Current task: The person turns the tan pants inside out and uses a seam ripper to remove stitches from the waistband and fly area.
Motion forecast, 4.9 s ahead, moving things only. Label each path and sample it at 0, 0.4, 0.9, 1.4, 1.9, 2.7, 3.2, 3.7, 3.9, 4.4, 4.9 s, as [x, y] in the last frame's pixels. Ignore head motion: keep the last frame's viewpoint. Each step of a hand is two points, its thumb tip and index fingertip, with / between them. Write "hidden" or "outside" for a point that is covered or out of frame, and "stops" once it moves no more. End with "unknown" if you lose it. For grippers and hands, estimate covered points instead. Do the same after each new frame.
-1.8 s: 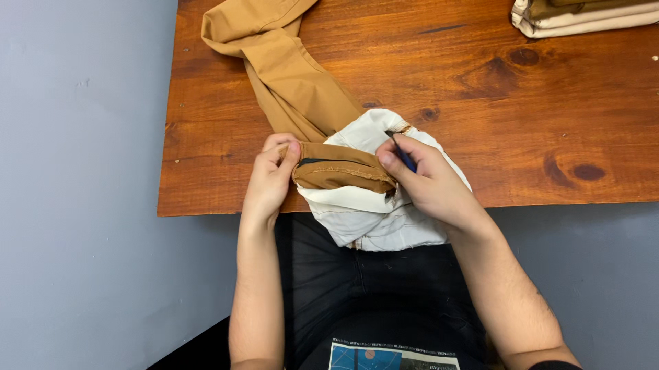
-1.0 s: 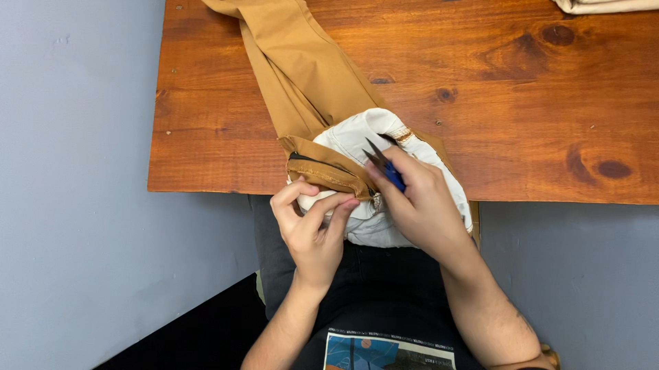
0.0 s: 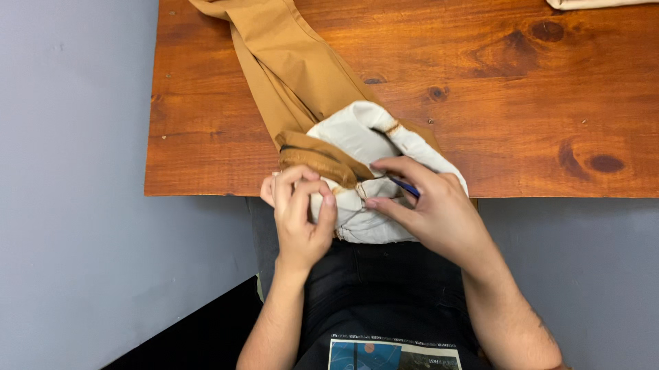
tan pants with white lining: [338, 132] [333, 95] [331, 119] [330, 125] [326, 130] [319, 143] [316, 141] [314, 150] [315, 152] [312, 168] [311, 126]
blue thread snips: [403, 185] [391, 134] [395, 179] [390, 185] [383, 194] [375, 195] [353, 191] [330, 188] [329, 184] [335, 203] [341, 144]
left hand: [332, 200]/[327, 203] [333, 157]/[321, 162] [348, 178]/[349, 186] [340, 201]/[339, 196] [346, 200]/[334, 215] [327, 218]/[338, 210] [329, 217]/[334, 217] [308, 207]/[315, 212] [307, 212]/[315, 215] [304, 230]/[311, 233] [274, 242]/[282, 239]
right hand: [372, 209]/[374, 171] [366, 151]/[371, 159] [378, 185]/[373, 193] [377, 192]/[374, 193] [393, 191]/[406, 221] [360, 188]/[386, 224] [345, 178]/[375, 221] [343, 188]/[338, 224] [339, 182]/[340, 218] [314, 214]/[312, 211] [318, 147]/[317, 146]

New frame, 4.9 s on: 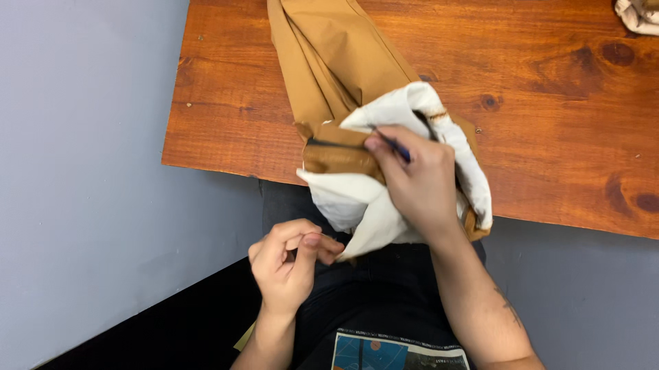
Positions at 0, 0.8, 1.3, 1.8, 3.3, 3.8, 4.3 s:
tan pants with white lining: [366, 121] [410, 99] [409, 92] [410, 94] [415, 95] stops
blue thread snips: [394, 146] [418, 260] [387, 228] [406, 256] [446, 217] [424, 249] [401, 282]
left hand: [313, 240]/[318, 237] [359, 219]/[365, 226] [362, 237]/[353, 237] [370, 226]/[375, 204] [388, 223]/[395, 215] [377, 236]/[384, 251] [384, 263]/[386, 263]
right hand: [370, 145]/[366, 144] [435, 275]/[421, 307] [398, 241]/[395, 273] [419, 268]/[417, 300] [421, 222]/[410, 212] [451, 263]/[438, 259] [414, 294]/[394, 324]

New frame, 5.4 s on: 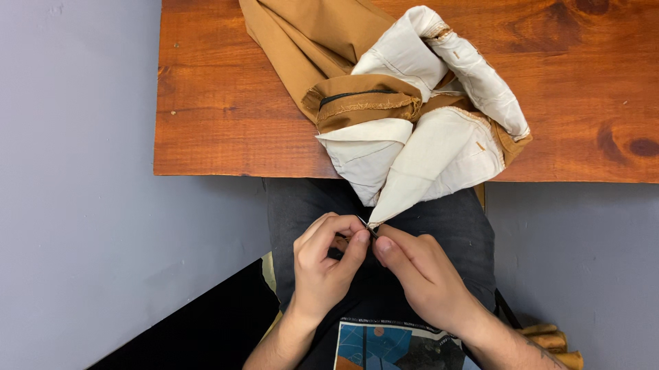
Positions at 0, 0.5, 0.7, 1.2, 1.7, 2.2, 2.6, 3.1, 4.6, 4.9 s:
tan pants with white lining: [383, 65] [383, 67] [382, 67] [382, 68] [381, 72] [381, 72] [381, 72] [397, 62] [391, 83] [377, 95]
blue thread snips: [373, 234] [370, 235] [369, 236] [361, 242] [382, 256] [627, 284] outside [527, 199] [433, 145] [426, 167]
left hand: [362, 234]/[362, 239] [356, 232]/[356, 234] [353, 233]/[355, 234] [349, 237]/[350, 240] [320, 233]/[328, 242] [438, 260]/[415, 261] [480, 239]/[494, 222] [412, 117]/[418, 108] [392, 163]/[392, 170] [393, 184]/[395, 194]
right hand: [382, 243]/[394, 276] [378, 244]/[393, 278] [375, 247]/[396, 278] [369, 252]/[383, 279] [402, 272]/[407, 294] [634, 299]/[582, 291] outside/[653, 278] [564, 204]/[495, 221] [434, 160]/[444, 146] [443, 164]/[470, 196]

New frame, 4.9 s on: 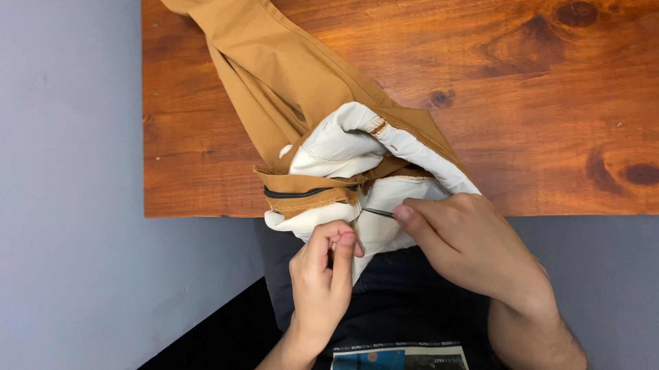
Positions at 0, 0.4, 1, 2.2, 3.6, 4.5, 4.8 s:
tan pants with white lining: [324, 149] [324, 149] [323, 153] [336, 158] [335, 153] [347, 137] [331, 147]
blue thread snips: [387, 214] [398, 212] [397, 212] [406, 207] [461, 219] [435, 173] [401, 197]
left hand: [348, 238]/[354, 245] [354, 242]/[358, 247] [357, 245]/[361, 250] [469, 361]/[460, 356] [547, 335]/[552, 337] [351, 183]/[356, 185] [323, 189]/[324, 192]
right hand: [402, 212]/[435, 243] [383, 212]/[420, 238] [380, 214]/[409, 237] [394, 218]/[441, 226] [453, 232]/[501, 239] [432, 190]/[399, 196] [379, 208]/[375, 199]

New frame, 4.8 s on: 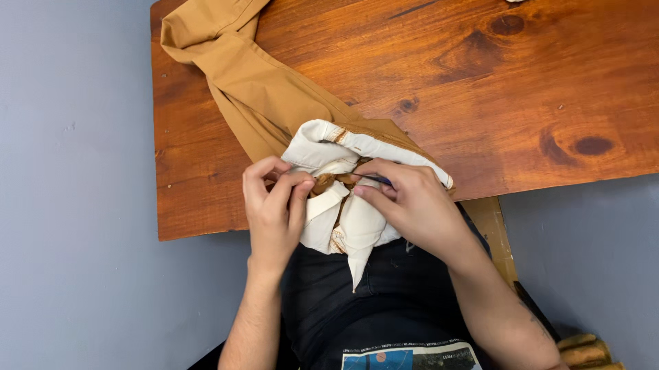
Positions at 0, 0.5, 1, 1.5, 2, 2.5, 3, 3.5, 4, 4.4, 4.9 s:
tan pants with white lining: [314, 149] [315, 156] [327, 147] [329, 147] [309, 154] [309, 154] [310, 157] [310, 154] [305, 160] [303, 163] [305, 165]
blue thread snips: [375, 180] [348, 182] [351, 174] [351, 172] [367, 185] [384, 198] [403, 213] [346, 166] [346, 169] [333, 187] [337, 170]
left hand: [309, 182]/[310, 185] [311, 175]/[298, 184] [330, 159]/[310, 166] [331, 158]/[314, 165] [343, 203]/[340, 201] [480, 294]/[503, 276] [308, 215]/[307, 212] [310, 204]/[295, 195] [318, 203]/[296, 216] [319, 205]/[309, 211] [324, 212]/[309, 217]
right hand: [357, 192]/[354, 185] [356, 191]/[359, 196] [345, 185]/[367, 187] [344, 182]/[361, 181] [432, 183]/[430, 195] [654, 256]/[622, 237] [380, 225]/[373, 207] [338, 185]/[356, 195] [321, 195]/[326, 193] [316, 199]/[316, 201] [319, 193]/[324, 197]

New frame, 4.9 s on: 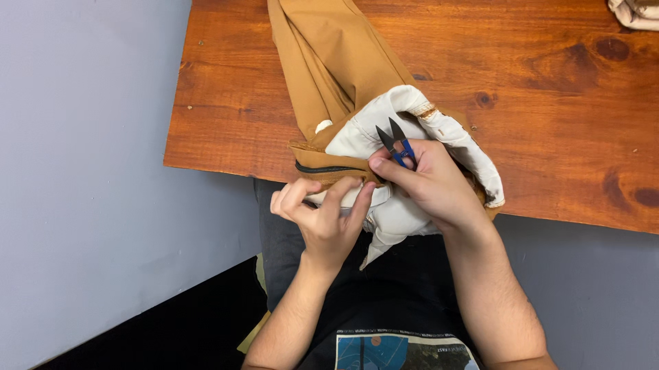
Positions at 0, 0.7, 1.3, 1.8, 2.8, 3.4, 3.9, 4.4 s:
blue thread snips: [399, 148] [404, 147] [404, 153] [402, 159] [386, 199] [381, 200] [414, 206] [421, 219]
left hand: [370, 188]/[355, 189] [354, 204]/[349, 213] [364, 184]/[376, 187] [371, 190]/[378, 189] [359, 200]/[359, 203] [363, 203]/[363, 207] [379, 234]/[380, 234] [492, 318]/[551, 328]
right hand: [371, 167]/[374, 172] [375, 165]/[375, 167] [375, 165]/[373, 169] [383, 169]/[378, 172] [401, 198]/[419, 238] [398, 201]/[409, 237] [436, 215]/[450, 248] outside/[629, 310]

